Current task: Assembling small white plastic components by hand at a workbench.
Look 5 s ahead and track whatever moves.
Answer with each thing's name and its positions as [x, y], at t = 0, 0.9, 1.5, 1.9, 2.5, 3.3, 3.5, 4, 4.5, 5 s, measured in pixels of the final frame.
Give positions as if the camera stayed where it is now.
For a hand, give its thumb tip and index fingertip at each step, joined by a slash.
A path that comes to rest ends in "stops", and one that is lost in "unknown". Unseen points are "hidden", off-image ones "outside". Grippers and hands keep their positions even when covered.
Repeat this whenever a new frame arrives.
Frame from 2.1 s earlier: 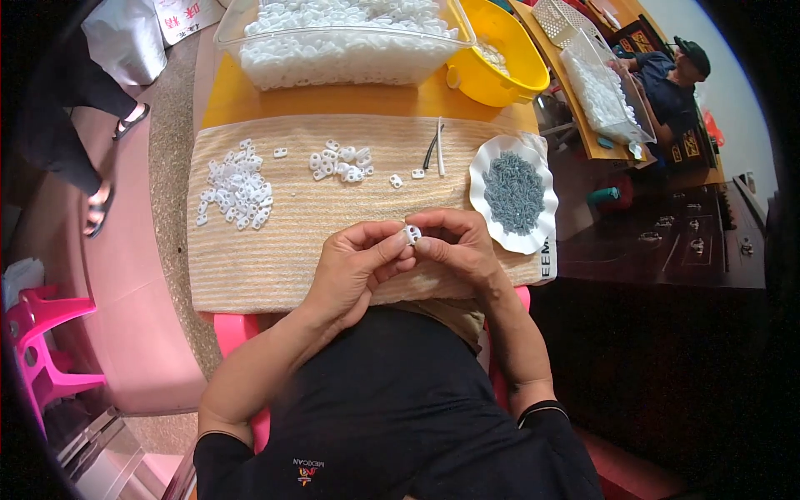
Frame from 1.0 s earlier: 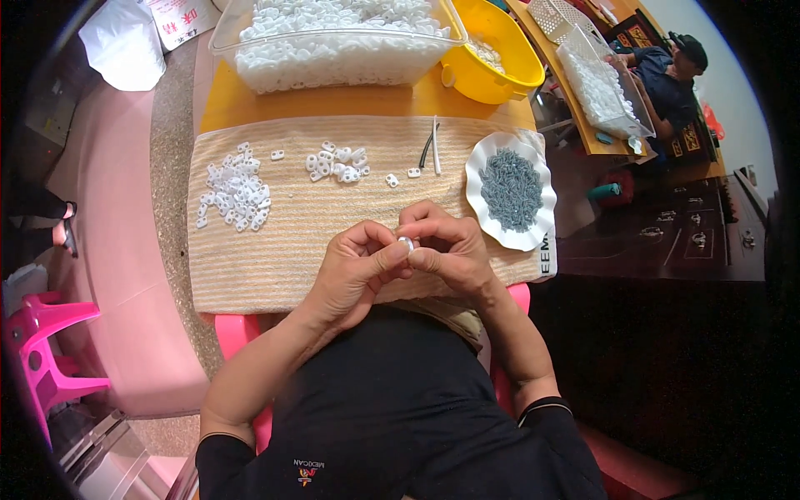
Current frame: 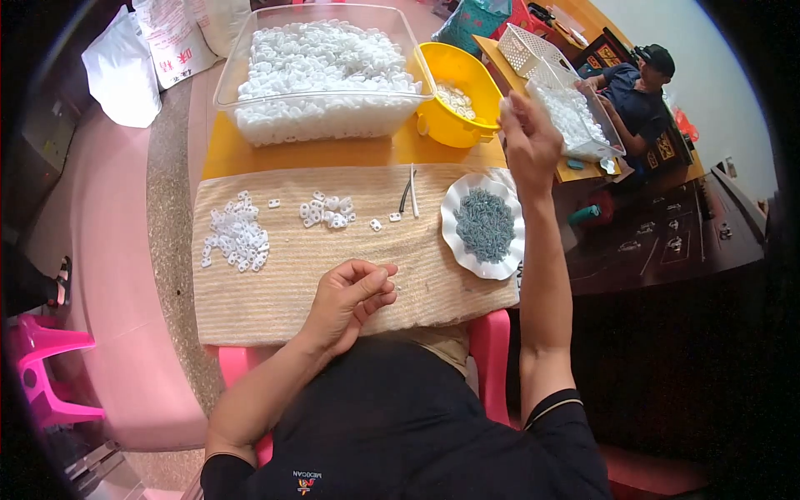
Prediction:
small white plastic insert: [395, 216] [388, 246] [384, 266] [387, 273] [390, 278] [391, 280] [391, 282] [396, 280] [394, 277] [391, 274]
tiny gray metal spring: hidden hidden hidden hidden hidden hidden hidden [428, 255] [394, 271] [391, 270]
right hand: [501, 113]/[506, 101] [401, 222]/[403, 220] [388, 278]/[392, 268] [401, 283]/[402, 270] [465, 234]/[467, 226] [469, 229]/[471, 228] [472, 227]/[473, 228] [434, 256]/[432, 259] [399, 274]/[396, 277] [398, 276]/[394, 274]

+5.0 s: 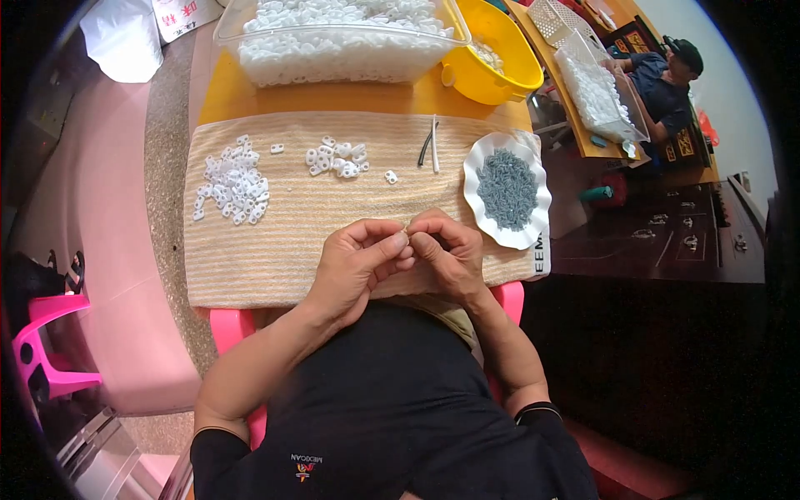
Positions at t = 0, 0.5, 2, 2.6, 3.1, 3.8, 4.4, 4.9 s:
small white plastic insert: [406, 234] [407, 233] [403, 236] [405, 234] [403, 237] [403, 233] [391, 225] [391, 223]
left hand: [399, 236]/[403, 230] [399, 237]/[406, 227] [402, 239]/[406, 231] [402, 240]/[404, 229] [402, 241]/[405, 231] [400, 236]/[404, 229] [387, 229]/[388, 219] [387, 227]/[390, 217]
right hand: [415, 237]/[410, 234] [419, 234]/[414, 229] [412, 232]/[406, 239] [418, 234]/[409, 232] [414, 232]/[408, 240] [419, 226]/[407, 230] [390, 164]/[384, 152] [380, 151]/[376, 140]

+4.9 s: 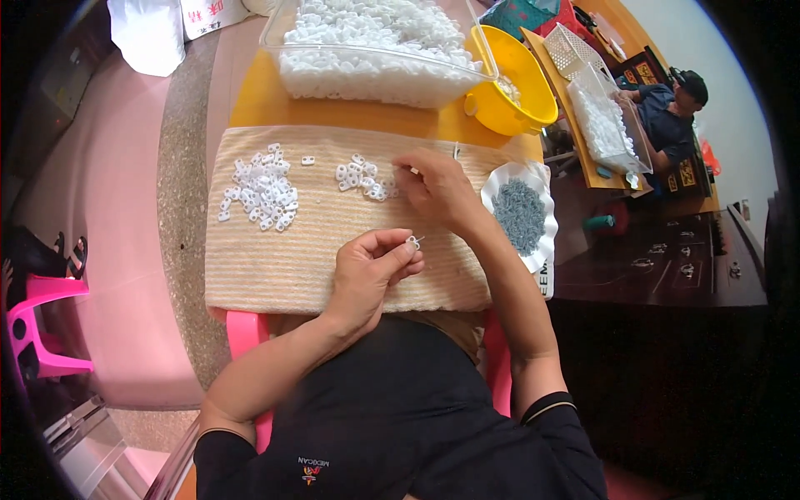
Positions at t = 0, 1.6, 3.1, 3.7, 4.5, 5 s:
white two-hole plastic casing: hidden [446, 207] [427, 239] [421, 240] [426, 235] [428, 235]
right hand: [404, 173]/[401, 162] [448, 210]/[438, 199] [437, 241]/[429, 231] [426, 249]/[416, 232] [432, 245]/[422, 224] [435, 243]/[425, 225]

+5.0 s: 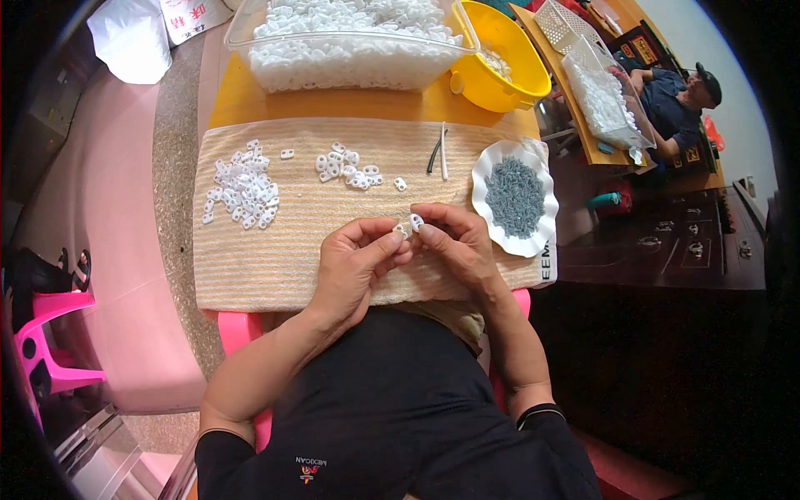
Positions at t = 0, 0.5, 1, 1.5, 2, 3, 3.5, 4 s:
white two-hole plastic casing: [416, 221] [417, 223] [415, 224] [412, 229] [411, 231] [418, 241] stops
left hand: [394, 235]/[396, 225] [397, 237]/[398, 227] [398, 236]/[399, 226] [400, 236]/[402, 228] [400, 237]/[403, 228] [408, 245]/[406, 239] [400, 237]/[406, 234] [401, 237]/[398, 240]
right hand: [424, 230]/[413, 211] [424, 231]/[412, 213] [423, 233]/[411, 214] [419, 238]/[408, 218] [418, 240]/[408, 220] [424, 247]/[411, 236] [422, 241]/[412, 224] [423, 246]/[412, 228]

